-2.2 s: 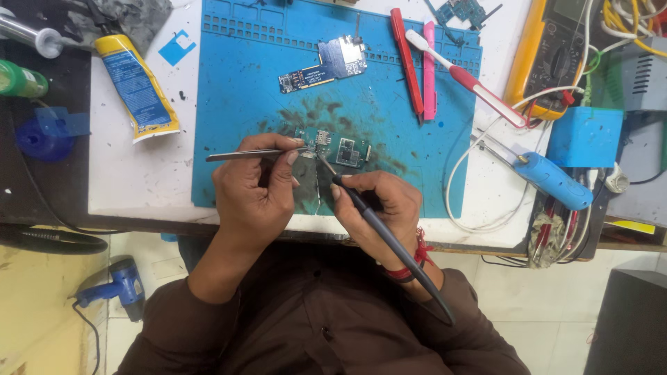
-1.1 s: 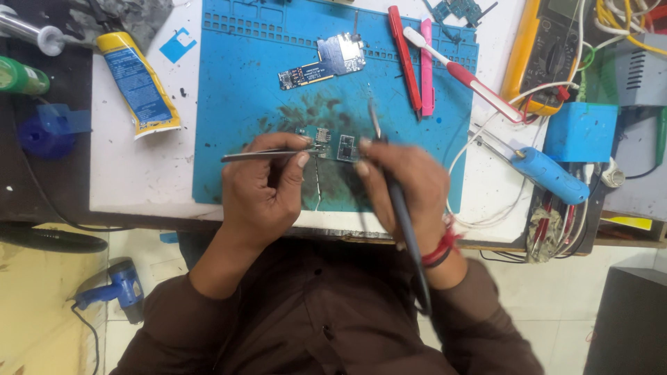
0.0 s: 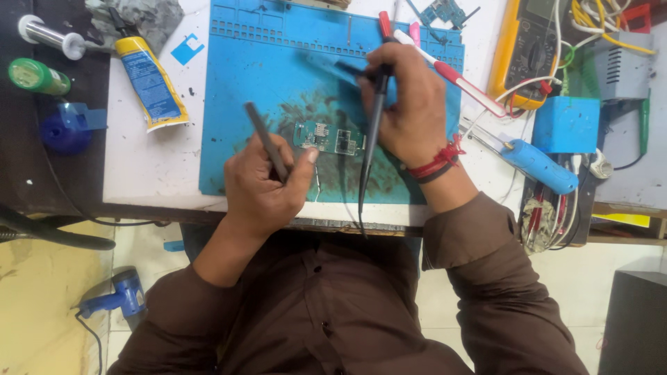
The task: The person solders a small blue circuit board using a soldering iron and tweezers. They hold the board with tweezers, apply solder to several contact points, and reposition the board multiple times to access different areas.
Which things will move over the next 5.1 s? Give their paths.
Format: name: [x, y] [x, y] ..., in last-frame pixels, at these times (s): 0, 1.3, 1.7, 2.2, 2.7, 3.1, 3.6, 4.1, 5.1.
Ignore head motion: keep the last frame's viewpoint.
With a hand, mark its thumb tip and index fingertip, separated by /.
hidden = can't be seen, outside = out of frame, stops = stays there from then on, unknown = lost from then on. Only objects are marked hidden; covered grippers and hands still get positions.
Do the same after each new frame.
blue circuit board: [342, 69] [339, 138] [341, 136] [332, 148] [338, 150] stops
green circuit board: [328, 139] [276, 64] stops
black soldering iron: [377, 104] [386, 165] [397, 185] [372, 178] [381, 221] stops
metal tweezers: [268, 144] [251, 158] [257, 132] [261, 150] [273, 158] stops
left hand: [311, 150]/[287, 161] [276, 152]/[268, 136] [307, 131]/[300, 119] [310, 146]/[302, 136] [312, 156]/[306, 152] stops
right hand: [363, 79]/[376, 56] [363, 163]/[384, 139] [366, 154]/[382, 126] [343, 164]/[360, 127] [352, 194]/[364, 187] [343, 192]/[355, 186] stops

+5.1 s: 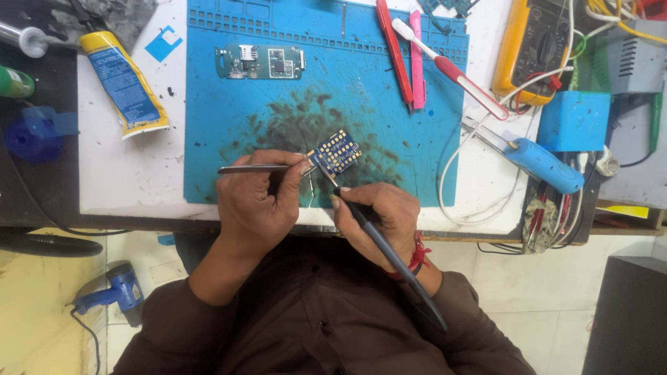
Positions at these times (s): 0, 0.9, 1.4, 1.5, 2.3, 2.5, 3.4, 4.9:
blue circuit board: [332, 154] [333, 156] [335, 155] [334, 155] [316, 164] [315, 159] [307, 154] [323, 150]
black soldering iron: [374, 234] [371, 234] [372, 231] [370, 231] [359, 197] [361, 195] [340, 210] [393, 215]
metal tweezers: [263, 169] [261, 167] [263, 176] [268, 174] [222, 179] [219, 181] [212, 181] [265, 191]
left hand: [303, 164]/[298, 161] [302, 164]/[296, 161] [308, 167]/[300, 165] [311, 170]/[301, 166] [282, 167]/[271, 156] [276, 169]/[265, 160] [267, 165]/[254, 154] [311, 169]/[303, 164]
right hand: [337, 200]/[347, 191] [334, 201]/[343, 193] [334, 198]/[346, 189] [334, 199]/[344, 189] [339, 187]/[330, 135] [328, 187]/[341, 135] [322, 206]/[322, 160] [362, 192]/[367, 173]

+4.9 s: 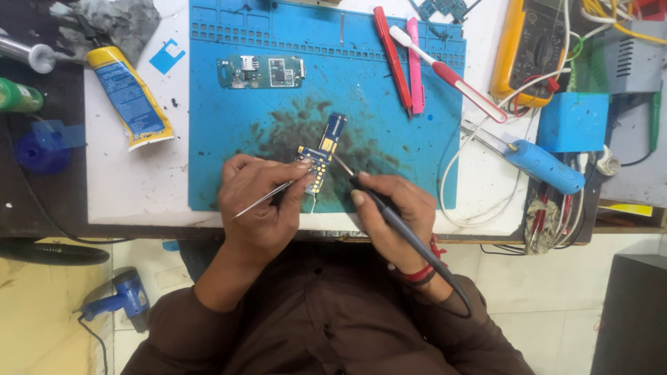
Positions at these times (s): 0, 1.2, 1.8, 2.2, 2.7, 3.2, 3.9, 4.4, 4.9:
right hand: [361, 194]/[366, 176] [350, 190]/[358, 181] [348, 189]/[357, 179] [352, 184]/[360, 176] [349, 184]/[356, 176] [346, 185]/[355, 177] stops

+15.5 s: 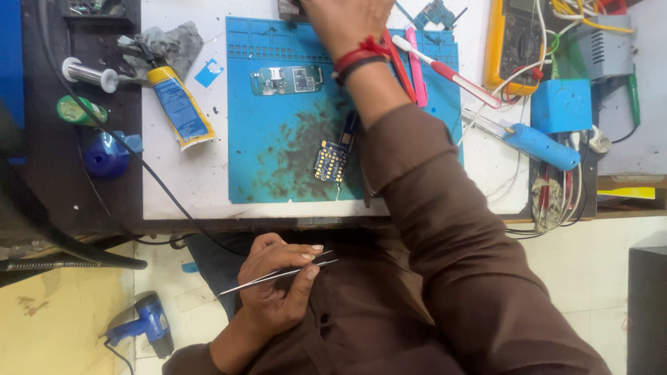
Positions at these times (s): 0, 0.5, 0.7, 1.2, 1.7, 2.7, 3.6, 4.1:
metal tweezers: [277, 275] [285, 268] [283, 267] [283, 242] [283, 179] [294, 183] [295, 179] [285, 180]
left hand: [315, 264]/[306, 259] [322, 260]/[312, 256] [321, 258]/[310, 252] [320, 230]/[311, 225] [325, 166]/[318, 158] [333, 171]/[321, 162] [332, 167]/[320, 158] [326, 167]/[318, 160]

